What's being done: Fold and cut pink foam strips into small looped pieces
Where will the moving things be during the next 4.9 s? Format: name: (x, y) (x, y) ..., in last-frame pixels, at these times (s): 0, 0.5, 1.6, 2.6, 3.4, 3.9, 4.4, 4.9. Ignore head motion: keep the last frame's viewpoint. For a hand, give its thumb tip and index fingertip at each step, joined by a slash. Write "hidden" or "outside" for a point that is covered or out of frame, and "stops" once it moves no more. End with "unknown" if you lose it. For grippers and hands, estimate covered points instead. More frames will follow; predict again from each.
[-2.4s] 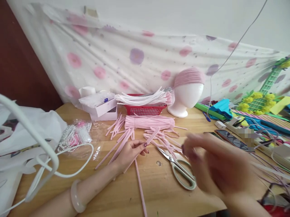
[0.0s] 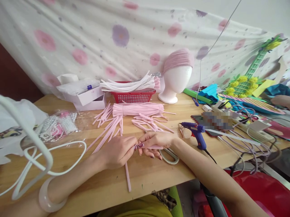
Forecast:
pink pipe-cleaner strip: (144, 146) (144, 144) (119, 148) (144, 144) (126, 142) (141, 138) (144, 142) (142, 145)
left hand: (133, 147)/(134, 153) (133, 143)/(134, 147) (130, 147)/(127, 152) (131, 142)/(132, 144) (129, 135)/(131, 141) (126, 134)/(129, 138) (130, 139)/(135, 142) (127, 140)/(130, 144)
right hand: (141, 147)/(142, 154) (141, 143)/(142, 148) (137, 153)/(139, 158) (140, 143)/(146, 143) (137, 141)/(137, 149) (139, 137)/(145, 137) (136, 140)/(146, 141) (138, 143)/(141, 150)

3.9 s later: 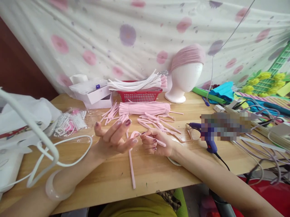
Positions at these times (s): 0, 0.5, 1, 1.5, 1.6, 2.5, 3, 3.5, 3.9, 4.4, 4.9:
pink pipe-cleaner strip: (146, 137) (149, 142) (147, 144) (127, 145) (126, 144) (137, 144) (136, 130) (136, 131) (136, 129) (130, 135) (138, 132)
left hand: (132, 133)/(134, 136) (136, 137)/(140, 141) (132, 138)/(135, 142) (135, 141)/(135, 149) (134, 141)/(132, 147) (137, 144)/(134, 150) (131, 129)/(129, 136) (134, 129)/(130, 141) (134, 133)/(134, 139) (130, 135)/(130, 141) (139, 135)/(138, 140)
right hand: (144, 136)/(150, 137) (141, 138)/(151, 140) (143, 142)/(146, 149) (142, 142)/(143, 146) (142, 142)/(142, 145) (143, 147)/(143, 152) (142, 128)/(145, 134) (146, 125)/(153, 129) (150, 123)/(151, 125) (147, 131)/(151, 134) (147, 124)/(148, 125)

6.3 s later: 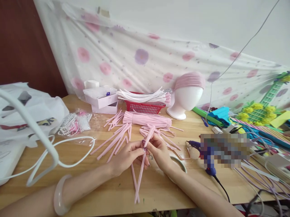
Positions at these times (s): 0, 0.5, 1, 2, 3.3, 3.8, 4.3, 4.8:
pink pipe-cleaner strip: (146, 145) (143, 139) (148, 139) (154, 141) (147, 135) (145, 133) hidden hidden
pink pipe-cleaner strip: (134, 177) (134, 177) (134, 177) (134, 177) (133, 162) (116, 159) (142, 155) (153, 157)
left hand: (147, 149)/(148, 153) (141, 142)/(140, 147) (141, 143)/(142, 146) (145, 151)/(146, 155) (124, 138)/(128, 140) (121, 137)/(125, 137) (138, 136)/(133, 131) (140, 137)/(140, 135)
right hand: (144, 141)/(146, 143) (155, 132)/(156, 133) (157, 128)/(158, 140) (161, 126)/(158, 138) (152, 134)/(151, 138) (144, 143)/(144, 148) (144, 145)/(138, 139) (143, 143)/(137, 149)

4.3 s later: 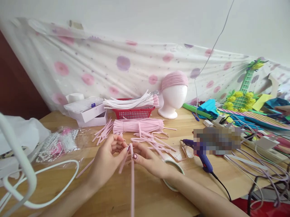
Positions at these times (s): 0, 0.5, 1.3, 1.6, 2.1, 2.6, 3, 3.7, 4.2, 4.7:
pink pipe-cleaner strip: (132, 169) (145, 168) (141, 157) (138, 158) (139, 162) (143, 162) (145, 164) (148, 164) (133, 165) (145, 168)
left hand: (127, 147)/(122, 143) (129, 147)/(130, 145) (124, 151)/(129, 155) (128, 156)/(135, 157) (126, 156)/(130, 162) (127, 158)/(130, 160) (126, 159)/(130, 161) (128, 161)/(128, 161) (130, 165)/(128, 175) (126, 161)/(127, 165)
right hand: (132, 157)/(127, 150) (132, 154)/(128, 162) (135, 152)/(140, 160) (133, 155)/(138, 162) (134, 160)/(135, 165) (137, 162)/(137, 164) (137, 161)/(136, 165) (137, 162)/(139, 167) (137, 167)/(136, 175) (137, 163)/(137, 169)

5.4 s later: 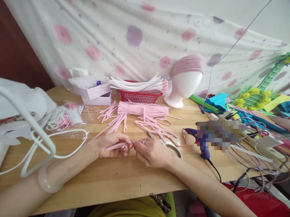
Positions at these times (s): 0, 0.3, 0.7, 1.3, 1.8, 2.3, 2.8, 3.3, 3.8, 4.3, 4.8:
pink pipe-cleaner strip: (121, 145) (150, 147) (149, 151) (136, 142) (142, 145) (142, 143) (138, 142) (140, 146) (137, 143) (139, 143) (141, 158)
left hand: (131, 143)/(130, 149) (133, 142)/(133, 144) (134, 142)/(131, 150) (134, 142)/(134, 148) (133, 138)/(135, 144) (134, 135)/(130, 140) (134, 130)/(116, 138) (133, 131)/(115, 136) (134, 128)/(117, 135) (130, 128)/(115, 133) (136, 136)/(124, 143)
right hand: (138, 150)/(138, 155) (141, 143)/(142, 148) (141, 143)/(141, 148) (142, 144)/(139, 149) (139, 141)/(140, 148) (139, 140)/(143, 148) (139, 146)/(149, 153) (138, 146)/(142, 156) (137, 147)/(140, 154) (140, 140)/(139, 152) (143, 165)/(142, 163)

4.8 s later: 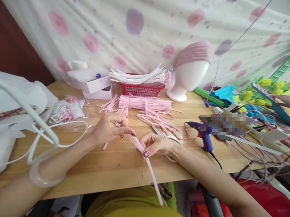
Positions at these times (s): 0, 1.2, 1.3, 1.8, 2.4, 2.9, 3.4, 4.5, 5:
pink pipe-cleaner strip: (143, 151) (140, 135) (140, 133) (138, 133) (139, 130) (140, 131) (139, 128) (153, 121) (153, 121)
left hand: (137, 129)/(126, 135) (132, 119)/(124, 127) (132, 118)/(124, 124) (126, 116)/(119, 124) (129, 114)/(129, 116) (127, 113)/(120, 123) (127, 110)/(120, 121) (121, 113)/(121, 115) (124, 113)/(124, 115)
right hand: (145, 157)/(144, 155) (140, 139)/(142, 145) (139, 137)/(143, 145) (135, 136)/(144, 143) (137, 134)/(143, 141) (138, 132)/(143, 141) (142, 130)/(145, 138) unknown

